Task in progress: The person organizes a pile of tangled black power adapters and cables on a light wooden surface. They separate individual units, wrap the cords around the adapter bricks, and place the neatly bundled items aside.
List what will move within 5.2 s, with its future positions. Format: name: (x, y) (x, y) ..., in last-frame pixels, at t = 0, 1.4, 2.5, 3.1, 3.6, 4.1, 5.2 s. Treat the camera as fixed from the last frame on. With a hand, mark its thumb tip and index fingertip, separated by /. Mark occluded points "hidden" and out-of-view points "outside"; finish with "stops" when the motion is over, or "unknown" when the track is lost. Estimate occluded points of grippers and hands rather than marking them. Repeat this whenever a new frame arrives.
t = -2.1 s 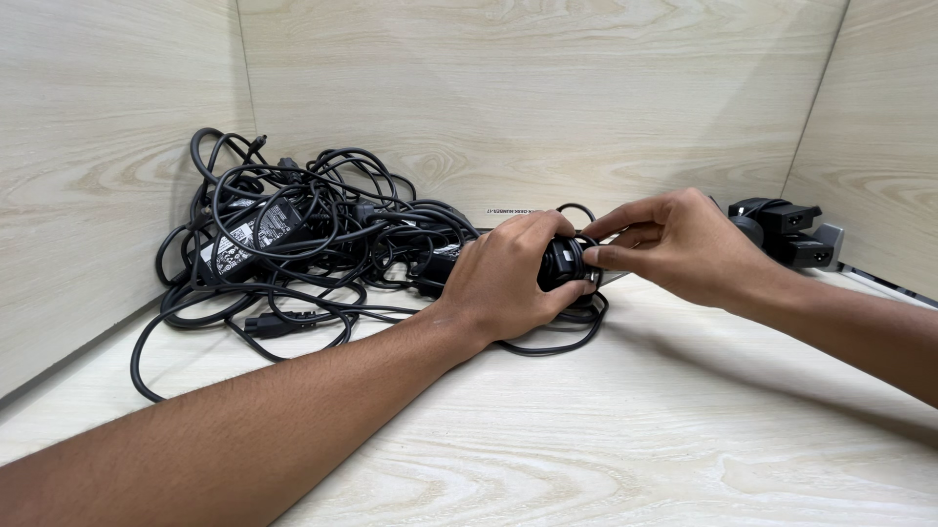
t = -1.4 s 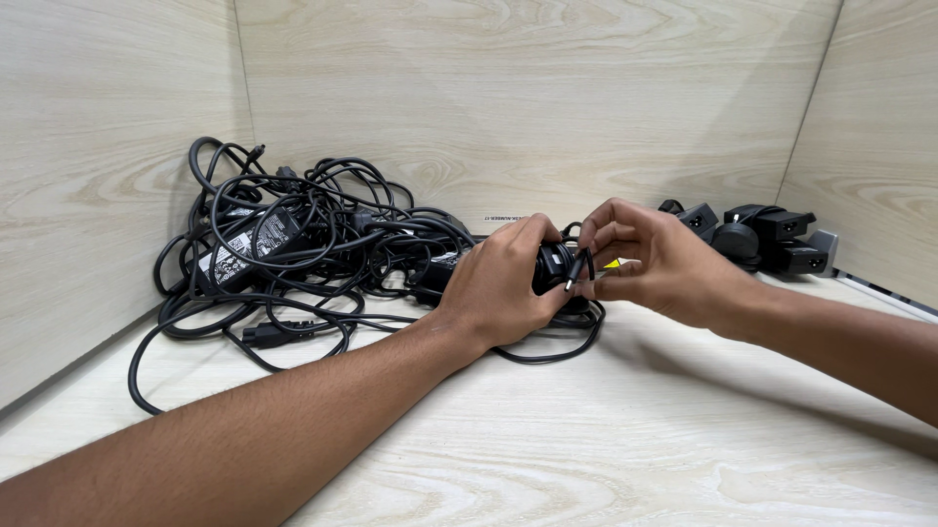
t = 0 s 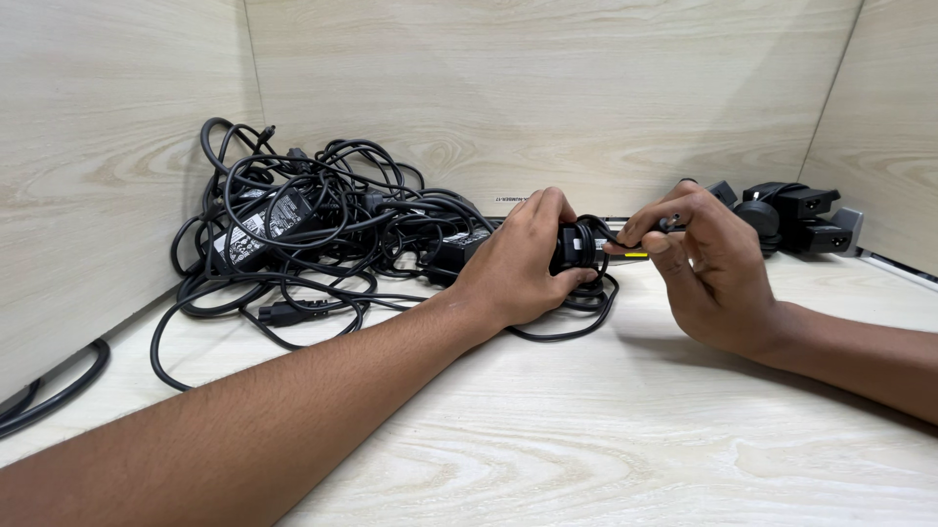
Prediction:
left hand: (593, 282)/(566, 228) (597, 281)/(577, 235) (586, 279)/(576, 233) (588, 280)/(565, 240) (596, 271)/(556, 247) (612, 279)/(574, 260) (596, 300)/(553, 240)
right hand: (649, 237)/(639, 227) (726, 292)/(631, 299) (587, 255)/(607, 297) (605, 245)/(625, 301) (603, 246)/(618, 297) (603, 251)/(591, 280) (648, 239)/(597, 295)

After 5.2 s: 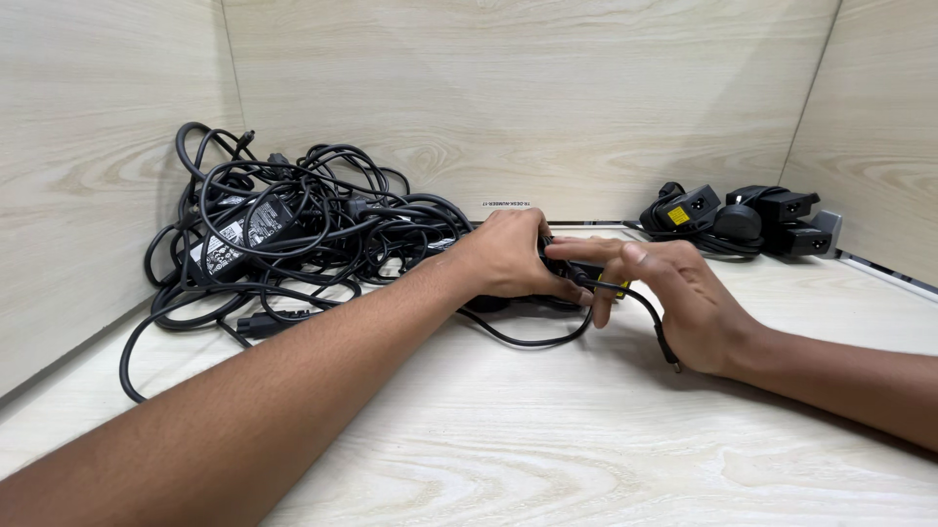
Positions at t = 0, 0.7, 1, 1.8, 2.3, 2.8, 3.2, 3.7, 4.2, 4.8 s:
black power adapter with yellow label and wrapped cord: (575, 269) (580, 254) (598, 244) (707, 197) (743, 175) (750, 180) (730, 181) (755, 174) stops
black power cord with three-pin plug: (550, 302) (550, 302) (550, 302) (550, 302) (550, 302) (550, 302) (550, 302) (550, 302) (541, 268) (540, 212)
left hand: (579, 305)/(537, 245) (573, 281)/(542, 222) (570, 270)/(531, 198) (544, 255)/(535, 219) (545, 252)/(537, 225) (544, 253)/(538, 227) (547, 251)/(541, 228) (529, 217)/(536, 214) (480, 229)/(491, 232) (433, 201)/(426, 198)
right hand: (630, 245)/(580, 300) (597, 283)/(593, 236) (612, 271)/(619, 234) (700, 229)/(736, 187) (739, 191)/(766, 168) (738, 191)/(791, 161) (740, 185)/(741, 165) (669, 217)/(670, 199) (543, 310)/(548, 290) (584, 253)/(593, 257)

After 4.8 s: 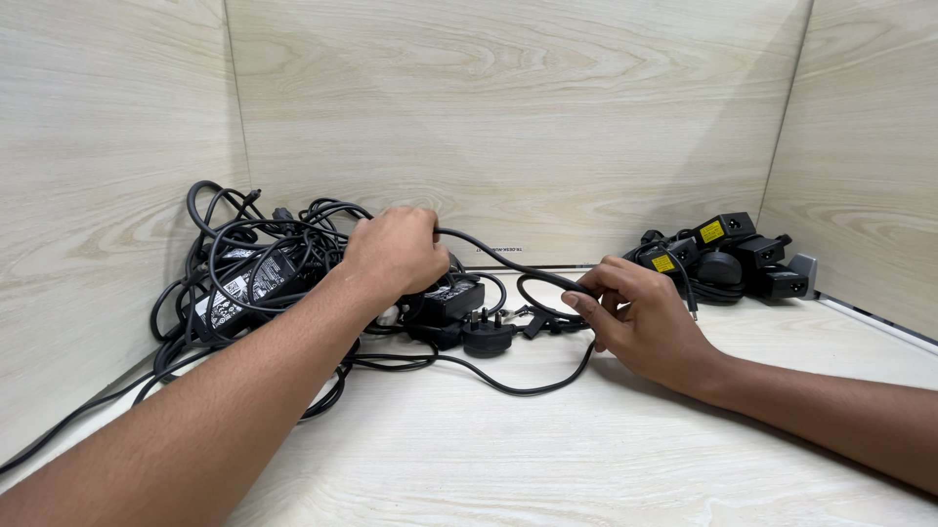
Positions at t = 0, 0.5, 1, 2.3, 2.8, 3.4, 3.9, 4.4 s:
black power cord with three-pin plug: (520, 269) (540, 236) (573, 229) (569, 254) (562, 254) (560, 247) (562, 239) (560, 250)
left hand: (429, 252)/(422, 249) (446, 180)/(431, 199) (533, 213)/(525, 228) (485, 153)/(485, 129) (415, 246)/(416, 218) (468, 182)/(455, 179) (506, 210)/(487, 176) (517, 200)/(472, 193)
right hand: (569, 302)/(579, 305) (569, 302)/(577, 300) (563, 291)/(580, 270) (572, 288)/(594, 313) stops

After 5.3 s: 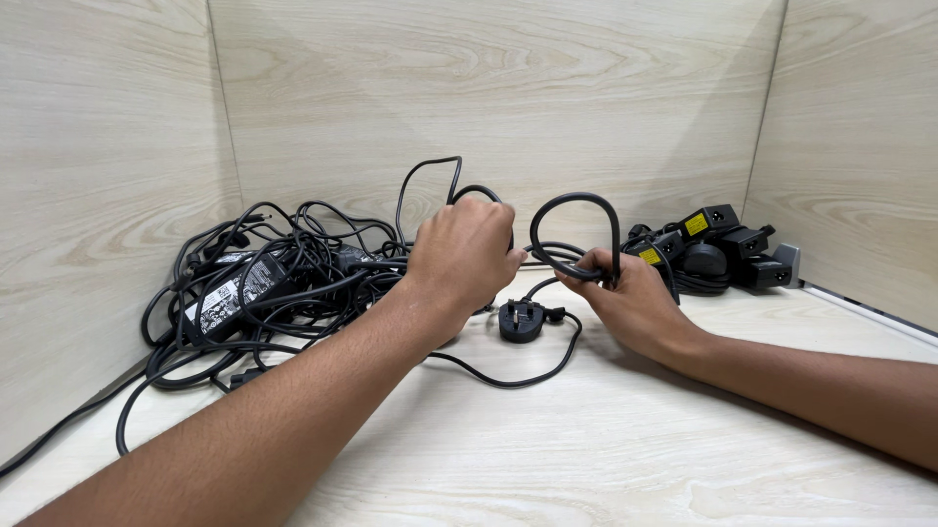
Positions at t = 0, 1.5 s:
black power cord with three-pin plug: (550, 249) (540, 288)
left hand: (519, 256)/(496, 248) (493, 220)/(488, 215)
right hand: (562, 278)/(574, 291) (615, 257)/(586, 281)

